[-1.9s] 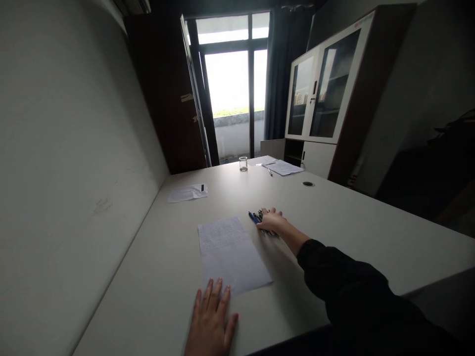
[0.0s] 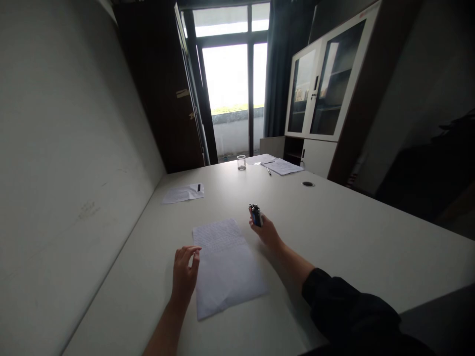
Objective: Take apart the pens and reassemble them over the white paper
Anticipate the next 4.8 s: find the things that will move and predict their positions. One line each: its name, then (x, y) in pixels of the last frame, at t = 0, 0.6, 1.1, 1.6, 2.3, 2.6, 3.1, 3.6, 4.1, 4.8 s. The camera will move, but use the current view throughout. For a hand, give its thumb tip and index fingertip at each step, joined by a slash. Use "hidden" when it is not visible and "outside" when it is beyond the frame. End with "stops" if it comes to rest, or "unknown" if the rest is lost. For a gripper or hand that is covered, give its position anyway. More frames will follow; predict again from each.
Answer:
bunch of colored pens: (256, 216) (193, 257) (188, 260) (172, 264) (159, 249) (156, 251) (157, 255) (155, 252) stops
left hand: (197, 253)/(202, 251) (203, 257)/(201, 246) (194, 250)/(194, 257) (174, 246)/(172, 253) (161, 254)/(158, 236) (163, 253)/(155, 237) (162, 258)/(153, 247) (166, 254)/(166, 240) (166, 253)/(165, 242) (162, 254)/(160, 242)
right hand: (251, 223)/(250, 217) (193, 274)/(189, 264) (192, 286)/(188, 270) (192, 290)/(189, 271) (251, 243)/(247, 244) (250, 248)/(245, 250) (250, 251)/(245, 253) (248, 252)/(244, 254) (247, 255)/(245, 258) (251, 245)/(248, 247)

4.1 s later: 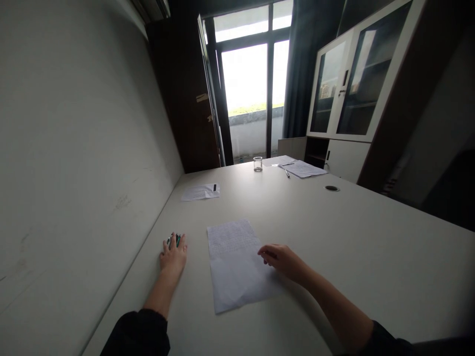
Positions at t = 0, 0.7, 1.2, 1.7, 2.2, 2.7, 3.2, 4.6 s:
bunch of colored pens: (174, 245) (175, 245) (174, 243) (174, 244) (174, 248) (174, 249) (174, 249) (172, 255)
left hand: (184, 246)/(183, 235) (181, 246)/(179, 235) (181, 247)/(179, 236) (181, 247)/(178, 236) (180, 252)/(169, 237) (179, 256)/(173, 244) (179, 255)/(171, 243) (228, 290)/(226, 263)
right hand: (262, 255)/(259, 258) (267, 246)/(263, 247) (270, 268)/(262, 264) (269, 301)/(257, 276) (268, 298)/(257, 274) (268, 299)/(258, 279) (270, 300)/(260, 279) (239, 294)/(231, 260)

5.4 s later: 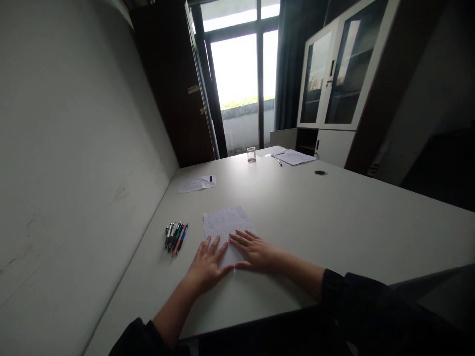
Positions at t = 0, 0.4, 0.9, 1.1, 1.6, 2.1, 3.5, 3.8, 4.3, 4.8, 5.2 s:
black and white click pen: hidden hidden hidden hidden hidden (167, 237) hidden (170, 223) (219, 216) (259, 212) (271, 212)

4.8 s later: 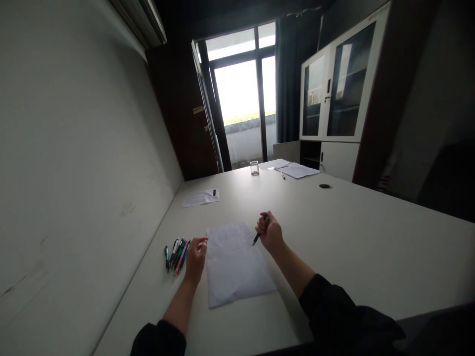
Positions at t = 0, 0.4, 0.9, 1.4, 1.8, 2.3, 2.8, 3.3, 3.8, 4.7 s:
black and white click pen: (260, 229) (273, 229) (272, 230) (270, 232) stops
left hand: (206, 243)/(209, 241) (206, 253)/(208, 247) (208, 256)/(210, 249) stops
right hand: (266, 211)/(263, 216) (279, 212)/(279, 220) (278, 214)/(279, 220) (275, 215)/(276, 221) (273, 216)/(275, 222) (273, 216)/(274, 222) (274, 216)/(275, 222) (274, 216)/(275, 222) (274, 216)/(275, 222) (276, 213)/(275, 222)

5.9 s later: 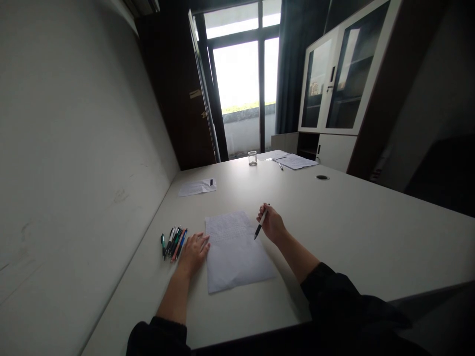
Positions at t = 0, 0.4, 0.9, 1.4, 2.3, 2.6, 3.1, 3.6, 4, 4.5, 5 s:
black and white click pen: (261, 222) (263, 224) (239, 219) (224, 233) (227, 237) (227, 240) (230, 243) (229, 245) (227, 246) stops
left hand: (207, 244)/(210, 238) (208, 245)/(210, 237) (211, 240)/(215, 234) (217, 233)/(220, 227) (223, 244)/(226, 240) (224, 246)/(227, 242) (227, 249)/(229, 244) (226, 250)/(228, 246) stops
right hand: (264, 205)/(265, 209) (262, 203)/(261, 211) (247, 213)/(249, 215) (229, 238)/(231, 235) (231, 233)/(231, 236) (230, 238)/(232, 241) (233, 241)/(235, 249) (232, 242)/(234, 250) (231, 246)/(233, 251) stops

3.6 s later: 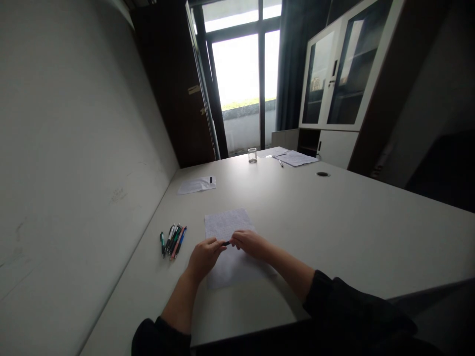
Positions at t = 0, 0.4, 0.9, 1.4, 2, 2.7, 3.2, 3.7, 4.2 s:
black and white click pen: (228, 242) (226, 244) (225, 245) stops
left hand: (225, 248)/(227, 244) (223, 250)/(226, 245) (224, 250)/(226, 246) (224, 250)/(226, 247) (221, 257)/(224, 253) stops
right hand: (231, 240)/(234, 248) (230, 243)/(233, 248) (230, 244)/(233, 249) (233, 245)/(233, 249) (229, 253)/(229, 253) stops

